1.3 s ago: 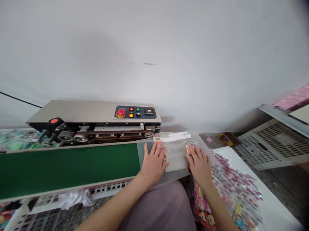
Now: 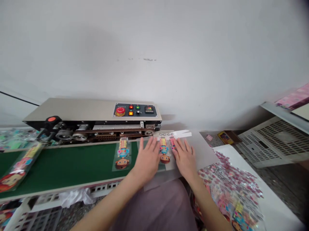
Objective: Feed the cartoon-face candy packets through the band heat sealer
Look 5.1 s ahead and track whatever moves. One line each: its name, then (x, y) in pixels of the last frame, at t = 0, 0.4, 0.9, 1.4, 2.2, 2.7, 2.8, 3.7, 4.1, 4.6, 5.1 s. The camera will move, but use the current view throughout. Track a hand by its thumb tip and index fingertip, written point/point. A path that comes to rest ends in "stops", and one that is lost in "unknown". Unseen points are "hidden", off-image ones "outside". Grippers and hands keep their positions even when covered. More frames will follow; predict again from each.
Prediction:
blue and yellow cartoon-face candy packet: (165, 151) (155, 149) (111, 156) (111, 156) hidden hidden hidden hidden hidden hidden hidden
pink cartoon-face candy packet: (175, 148) (168, 150) (163, 149) (141, 150) hidden hidden hidden hidden hidden hidden hidden
stack of cartoon-face candy packets: hidden hidden hidden hidden (229, 210) (218, 201) (217, 200) (220, 199) (235, 211) (232, 174) (179, 157)
left hand: (161, 154)/(160, 144) (161, 159)/(160, 146) (162, 160)/(162, 148) (141, 163)/(140, 149) (218, 218)/(218, 206) (205, 186)/(201, 181) (203, 187)/(200, 179) (207, 192)/(207, 181) (227, 208)/(218, 179) (227, 177)/(213, 153) unknown
right hand: (174, 149)/(173, 140) (165, 151)/(167, 141) (165, 151)/(164, 141) (147, 155)/(148, 144) outside (220, 197)/(223, 191) (216, 191)/(220, 189) unknown

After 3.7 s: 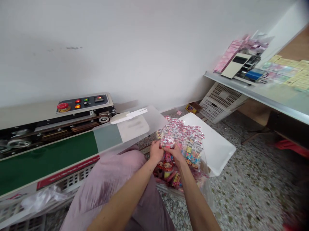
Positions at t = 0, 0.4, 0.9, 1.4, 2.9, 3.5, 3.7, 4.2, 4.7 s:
stack of cartoon-face candy packets: (167, 149) (171, 150) (148, 123) (122, 128) (123, 122) (132, 124) (132, 124) (125, 127) (129, 126)
pink cartoon-face candy packet: hidden hidden hidden hidden hidden hidden hidden (116, 131) (107, 136)
left hand: (162, 149)/(163, 142) (173, 152)/(168, 137) (152, 128)/(148, 117) unknown

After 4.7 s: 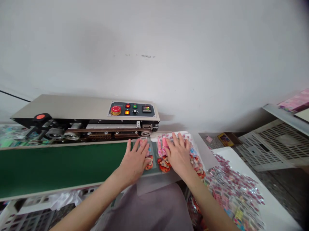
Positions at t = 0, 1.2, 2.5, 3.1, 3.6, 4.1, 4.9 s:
stack of cartoon-face candy packets: (178, 154) (181, 151) (182, 154) (182, 153) (182, 153) (179, 151) (185, 153)
pink cartoon-face candy packet: (147, 154) (116, 156) hidden hidden hidden hidden hidden
pink cartoon-face candy packet: hidden (161, 154) (77, 160) hidden hidden hidden hidden
pink cartoon-face candy packet: hidden hidden (148, 153) (81, 160) (81, 160) hidden hidden
pink cartoon-face candy packet: hidden hidden hidden (163, 154) (163, 155) (155, 154) (76, 161)
yellow and pink cartoon-face candy packet: hidden hidden hidden hidden hidden (172, 151) (164, 154)
left hand: (150, 157)/(151, 145) (163, 161)/(165, 148) (154, 160)/(153, 147) (166, 159)/(166, 146) (166, 161)/(165, 147) (158, 160)/(159, 146) (169, 167)/(168, 152)
right hand: (168, 146)/(165, 139) (176, 153)/(173, 144) (159, 151)/(165, 140) (166, 146)/(161, 140) (164, 141)/(157, 138) (177, 153)/(175, 144) (167, 138)/(159, 138)

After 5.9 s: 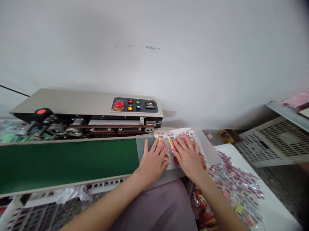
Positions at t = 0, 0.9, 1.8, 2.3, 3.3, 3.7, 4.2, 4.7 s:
stack of cartoon-face candy packets: (186, 150) (192, 152) (187, 150) (194, 152) (186, 151) (194, 151) (194, 151) (188, 149)
yellow and pink cartoon-face candy packet: (162, 150) (95, 155) hidden hidden hidden hidden hidden hidden
yellow and pink cartoon-face candy packet: hidden (167, 152) (163, 151) (125, 152) hidden hidden hidden hidden
pink cartoon-face candy packet: hidden hidden (179, 151) (164, 150) (144, 149) (100, 154) (100, 154) hidden
pink cartoon-face candy packet: hidden hidden hidden hidden (167, 149) (167, 150) (166, 154) (160, 149)
left hand: (169, 160)/(168, 146) (169, 158)/(169, 145) (169, 158)/(169, 146) (162, 155)/(160, 144) (151, 155)/(150, 143) (170, 159)/(171, 147) (163, 158)/(169, 150) (166, 157)/(166, 143)
right hand: (175, 150)/(173, 141) (172, 143)/(164, 137) (181, 154)/(179, 142) (167, 142)/(162, 135) (168, 151)/(170, 142) (168, 138)/(160, 135) (164, 137)/(158, 138) (182, 152)/(184, 141)

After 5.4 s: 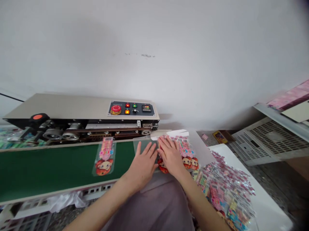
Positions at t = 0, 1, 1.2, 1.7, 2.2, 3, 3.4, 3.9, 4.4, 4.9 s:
stack of cartoon-face candy packets: (182, 154) (179, 154) (180, 153) (180, 154) (180, 153) (183, 154) (180, 153) (176, 152) (176, 153) (179, 152)
pink cartoon-face candy packet: (163, 157) (162, 152) (162, 152) (163, 153) (161, 152) (104, 157) (104, 157) hidden hidden hidden
pink cartoon-face candy packet: hidden hidden hidden hidden (169, 153) (167, 154) (163, 153) (132, 151) (70, 162) hidden
pink cartoon-face candy packet: hidden hidden hidden hidden hidden hidden (173, 154) (161, 151) (153, 152) (105, 157)
left hand: (159, 161)/(159, 150) (161, 161)/(161, 148) (161, 161)/(161, 148) (159, 159)/(160, 147) (168, 158)/(167, 146) (170, 164)/(167, 150) (170, 160)/(169, 146) (152, 154)/(149, 143) (158, 157)/(158, 145) (164, 160)/(165, 147)
right hand: (161, 146)/(159, 138) (164, 140)/(156, 137) (163, 139)/(155, 137) (162, 137)/(156, 137) (177, 147)/(172, 141) (166, 139)/(161, 139) (177, 151)/(174, 142) (166, 149)/(167, 139) (166, 150)/(165, 140) (167, 146)/(164, 138)

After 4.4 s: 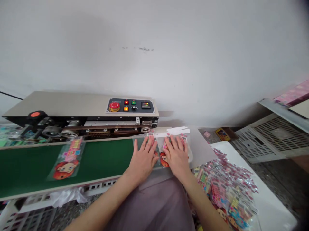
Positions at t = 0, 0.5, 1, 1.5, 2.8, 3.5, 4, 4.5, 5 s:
pink cartoon-face candy packet: (152, 150) (104, 155) (104, 155) hidden hidden hidden hidden hidden hidden
pink cartoon-face candy packet: (165, 152) (162, 150) (160, 148) (146, 147) outside hidden hidden hidden hidden
pink cartoon-face candy packet: hidden hidden hidden (163, 149) (159, 150) (157, 149) (142, 151) (113, 180) hidden
left hand: (157, 155)/(157, 143) (163, 158)/(164, 145) (164, 158)/(164, 144) (150, 155)/(148, 142) (165, 165)/(163, 149) (167, 159)/(165, 146) (147, 155)/(147, 144) (194, 218)/(196, 199) (205, 174)/(194, 158)
right hand: (165, 148)/(165, 138) (167, 144)/(164, 135) (175, 141)/(168, 133) (165, 150)/(163, 140) (165, 137)/(156, 135) (175, 146)/(169, 142) (185, 160)/(177, 156) outside/(250, 227) (221, 191)/(228, 189)

